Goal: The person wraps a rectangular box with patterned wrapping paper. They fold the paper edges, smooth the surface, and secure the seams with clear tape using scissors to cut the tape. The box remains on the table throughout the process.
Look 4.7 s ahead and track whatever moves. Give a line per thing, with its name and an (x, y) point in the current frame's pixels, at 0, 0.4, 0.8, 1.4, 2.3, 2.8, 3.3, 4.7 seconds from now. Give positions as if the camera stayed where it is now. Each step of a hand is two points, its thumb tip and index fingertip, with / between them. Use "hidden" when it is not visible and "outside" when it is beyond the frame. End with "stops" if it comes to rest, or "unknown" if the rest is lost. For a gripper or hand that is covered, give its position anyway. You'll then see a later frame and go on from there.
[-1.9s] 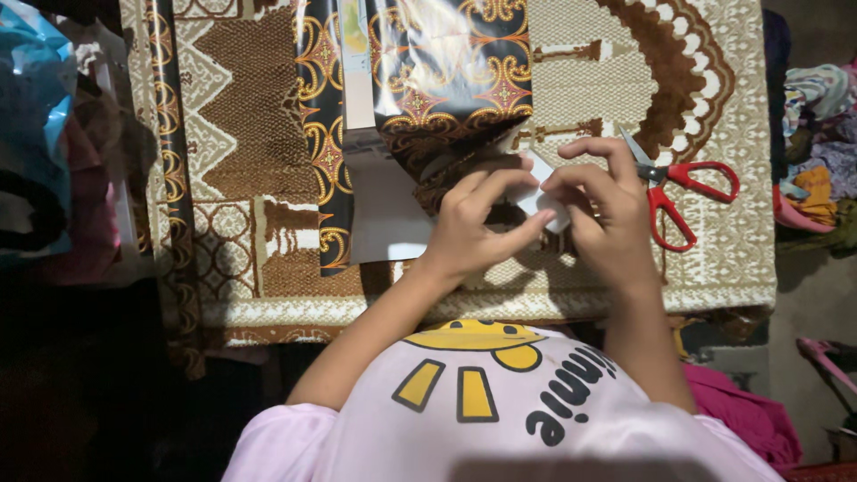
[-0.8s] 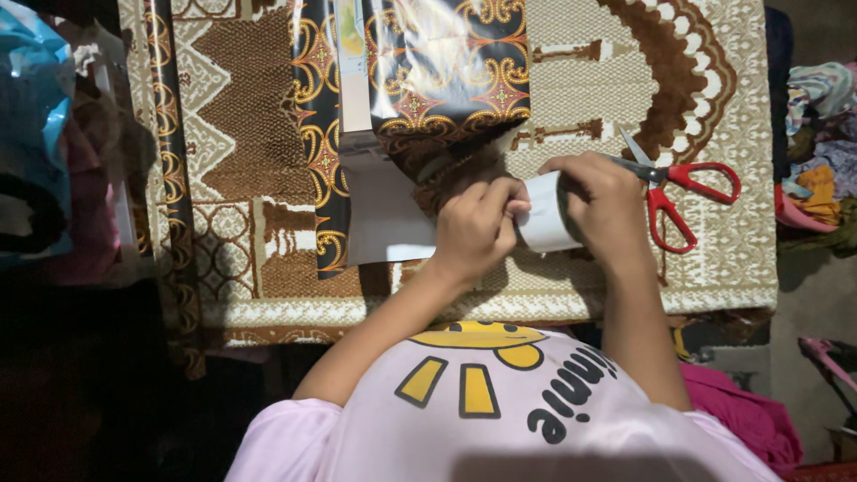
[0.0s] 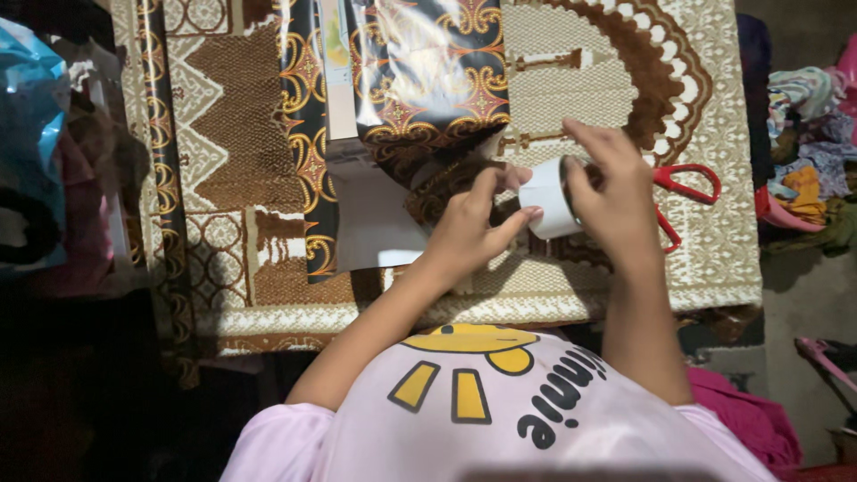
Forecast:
roll of clear tape: (553, 198) (547, 213) (506, 237) (479, 232) (481, 240) (482, 240) (483, 238) (488, 225)
red-handled scissors: (662, 183) (637, 179) (589, 190) (581, 214) (540, 223) (546, 222) (550, 219) (569, 237)
left hand: (538, 211)/(512, 184) (514, 226)/(498, 186) (507, 241)/(477, 189) (485, 234)/(462, 179) (491, 242)/(474, 184) (493, 241)/(479, 179) (495, 242)/(482, 181) (498, 226)/(470, 162)
right hand: (572, 161)/(569, 120) (632, 214)/(630, 164) (594, 216)/(597, 161) (596, 260)/(580, 196) (569, 260)/(536, 201) (577, 250)/(543, 201) (584, 243)/(548, 202) (617, 264)/(580, 216)

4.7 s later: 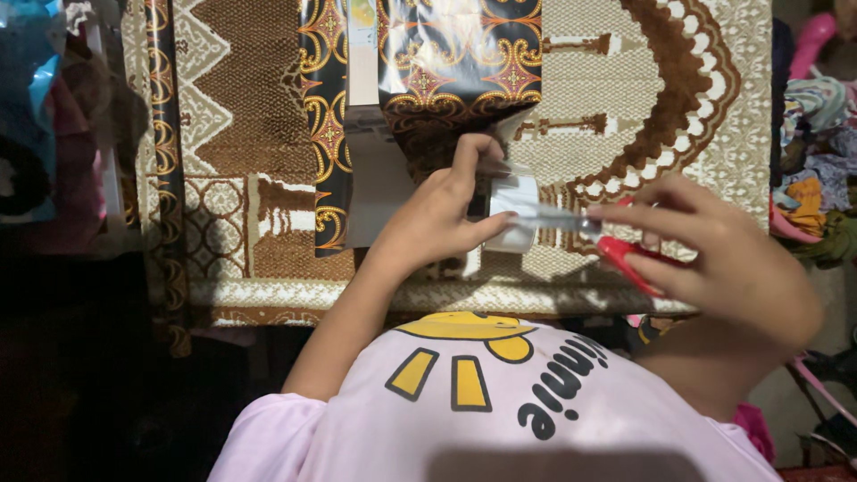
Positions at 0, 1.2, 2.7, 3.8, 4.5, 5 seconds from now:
roll of clear tape: (512, 214) (569, 189) (580, 205) stops
red-handled scissors: (597, 232) (604, 161) stops
black and gold patterned wrapping paper: (445, 67) (445, 67) (445, 67) (445, 67) (466, 71) (461, 72)
piece of clear tape: (501, 175) (503, 189) (517, 176) (581, 156) (504, 164) (459, 168)
left hand: (514, 217)/(492, 149) (519, 216)/(495, 167) (507, 188)/(504, 169) (456, 185)/(410, 130) (452, 176)/(455, 162) (446, 180)/(447, 161)
right hand: (632, 264)/(600, 213) (552, 234)/(556, 207) (538, 191)/(526, 170) (612, 149)/(609, 138) (521, 176)/(519, 160) (477, 183)/(472, 157)

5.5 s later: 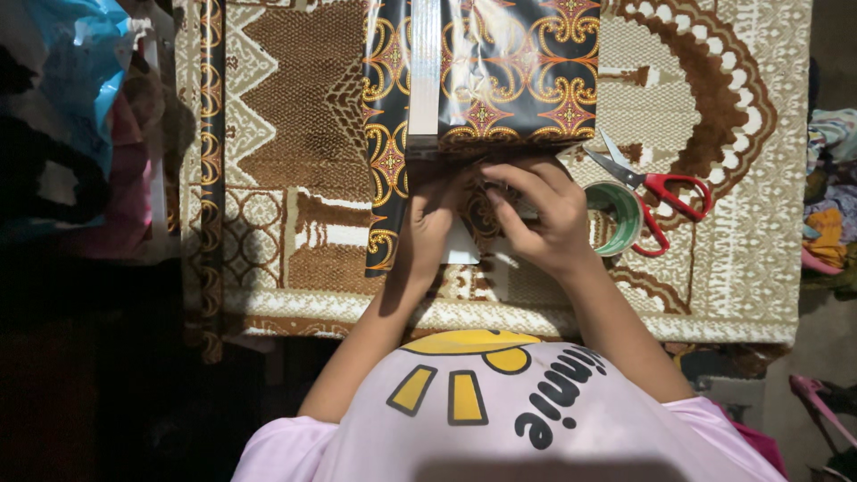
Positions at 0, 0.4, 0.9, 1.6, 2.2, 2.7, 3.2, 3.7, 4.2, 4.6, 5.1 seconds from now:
left hand: (455, 201)/(461, 172) (449, 195)/(451, 170) (462, 180)/(454, 168) (467, 192)/(465, 176) (467, 193)/(464, 175) (469, 193)/(467, 180) (467, 191)/(466, 181) (467, 189)/(463, 182) (458, 201)/(453, 215) (518, 235)/(522, 216) (506, 222)/(502, 194)
right hand: (496, 195)/(492, 169) (492, 196)/(485, 175) (504, 176)/(506, 164) (507, 176)/(514, 180) (509, 175)/(513, 178) (502, 179)/(521, 178) (508, 181)/(541, 173) (507, 173)/(557, 183) (503, 173)/(579, 111) (504, 165)/(572, 122) (530, 162)/(567, 125)

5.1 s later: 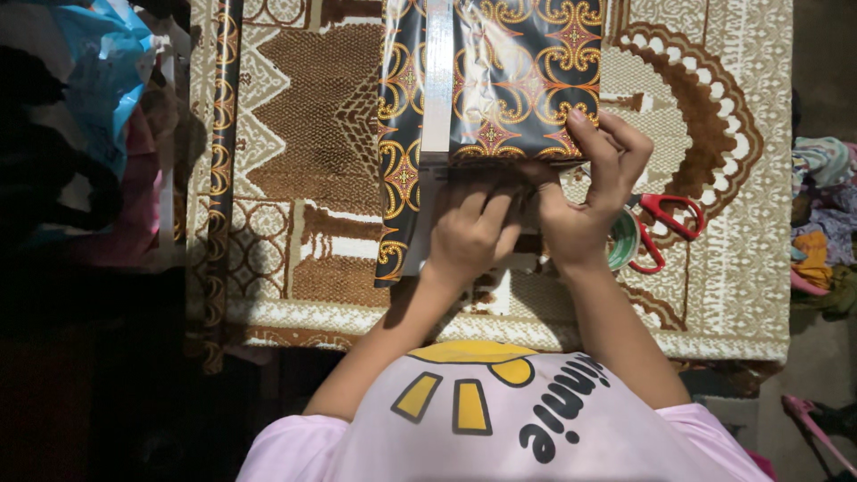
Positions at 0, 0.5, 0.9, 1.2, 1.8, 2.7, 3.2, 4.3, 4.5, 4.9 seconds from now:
roll of clear tape: (620, 237) (620, 237) (620, 237) (620, 237) (620, 237) (620, 237) hidden (604, 229) (603, 231) (578, 239)
black and gold patterned wrapping paper: (508, 98) (512, 94) (508, 92) (513, 91) (513, 77) (519, 76) (493, 70) stops
left hand: (511, 222)/(507, 193) (483, 198)/(478, 181) (490, 187)/(479, 174) (480, 203)/(478, 172) (471, 204)/(467, 182) (464, 207)/(467, 187) (521, 229)/(523, 217) (540, 221)/(529, 211) (545, 220)/(528, 217) (553, 222)/(553, 213)
right hand: (535, 161)/(573, 125) (514, 172)/(585, 124) (512, 181)/(582, 124) (526, 180)/(586, 116) (520, 179)/(589, 100) (470, 238)/(476, 206) (569, 224)/(555, 211) (606, 199)/(612, 174) (588, 212)/(594, 173) (582, 210)/(572, 190)

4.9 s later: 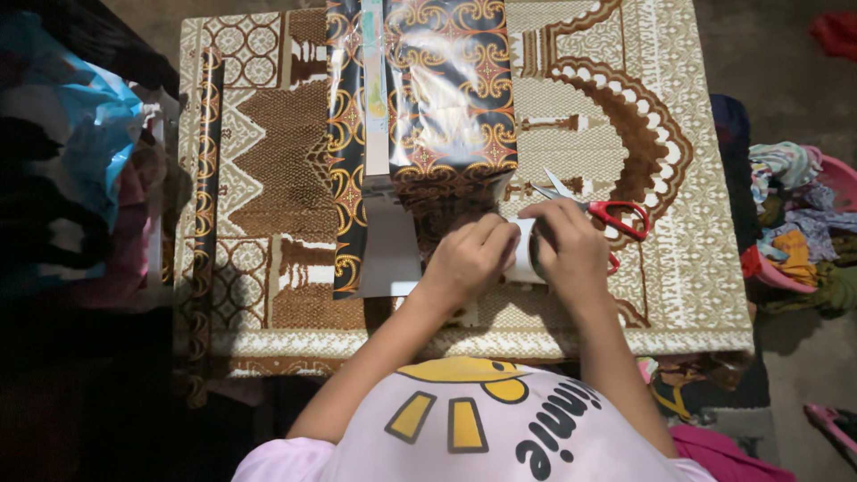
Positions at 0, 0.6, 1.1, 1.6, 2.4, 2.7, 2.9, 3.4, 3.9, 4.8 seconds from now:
roll of clear tape: (522, 250) (519, 243) (515, 239) (510, 243) (510, 248) (509, 247) (509, 247) (503, 244) (497, 240) (488, 241)
red-handled scissors: (591, 212) (591, 212) (591, 212) (591, 212) (591, 212) (591, 212) (591, 212) (591, 212) (591, 212) (574, 200)
left hand: (513, 243)/(511, 234) (505, 249)/(503, 229) (494, 226)/(507, 201) (501, 225)/(506, 194) (496, 232)/(511, 207) (497, 226)/(493, 207) (496, 225)/(491, 216) (490, 226)/(489, 214) (487, 227)/(483, 225) (486, 234)/(481, 204)
right hand: (540, 231)/(527, 214) (536, 215)/(527, 206) (528, 216)/(523, 205) (526, 220)/(520, 210) (524, 225)/(518, 214) (524, 226)/(518, 216) (523, 226)/(516, 216) (516, 222)/(509, 210) (510, 219)/(504, 210) (586, 223)/(582, 185)

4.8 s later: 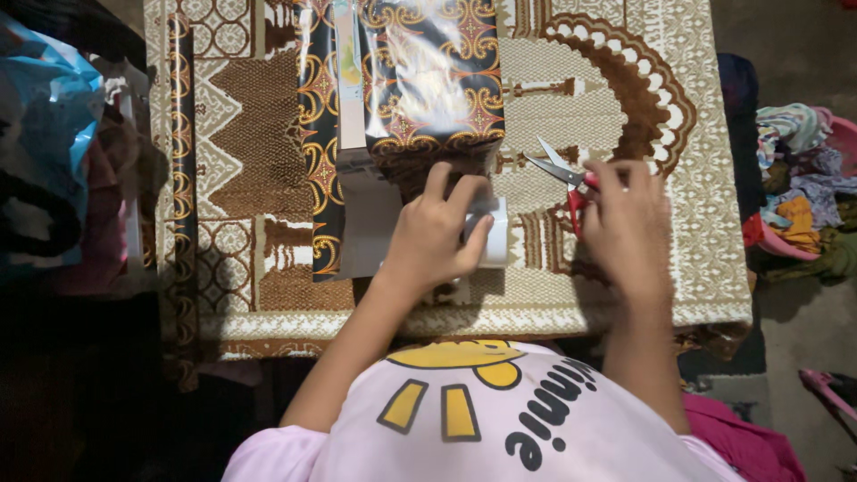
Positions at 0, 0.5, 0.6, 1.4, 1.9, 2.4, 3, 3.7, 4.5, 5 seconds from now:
roll of clear tape: (489, 233) (493, 235) (494, 235) (496, 233) (495, 234) (497, 235) (495, 237) (492, 233) (528, 215) (531, 240)
red-handled scissors: (581, 183) (567, 198) (559, 202) (579, 240) (543, 230) (548, 225) (548, 223) (583, 193) (575, 202) (575, 202)
piece of clear tape: hidden hidden hidden hidden hidden hidden (491, 196) (487, 186) (470, 205) (482, 223)
left hand: (486, 221)/(480, 189) (495, 224)/(490, 188) (497, 223)/(489, 186) (497, 222)/(486, 183) (497, 221)/(490, 183) (501, 222)/(490, 184) (500, 222)/(492, 181) (501, 224)/(487, 165) (486, 224)/(461, 186) (462, 232)/(464, 215)
right hand: (593, 205)/(589, 165) (561, 225)/(578, 176) (563, 228)/(574, 178) (583, 304)/(565, 219) (555, 288)/(530, 205) (568, 252)/(534, 203) (569, 247)/(540, 203) (588, 220)/(596, 167) (508, 246)/(522, 234) (492, 233)/(507, 197)

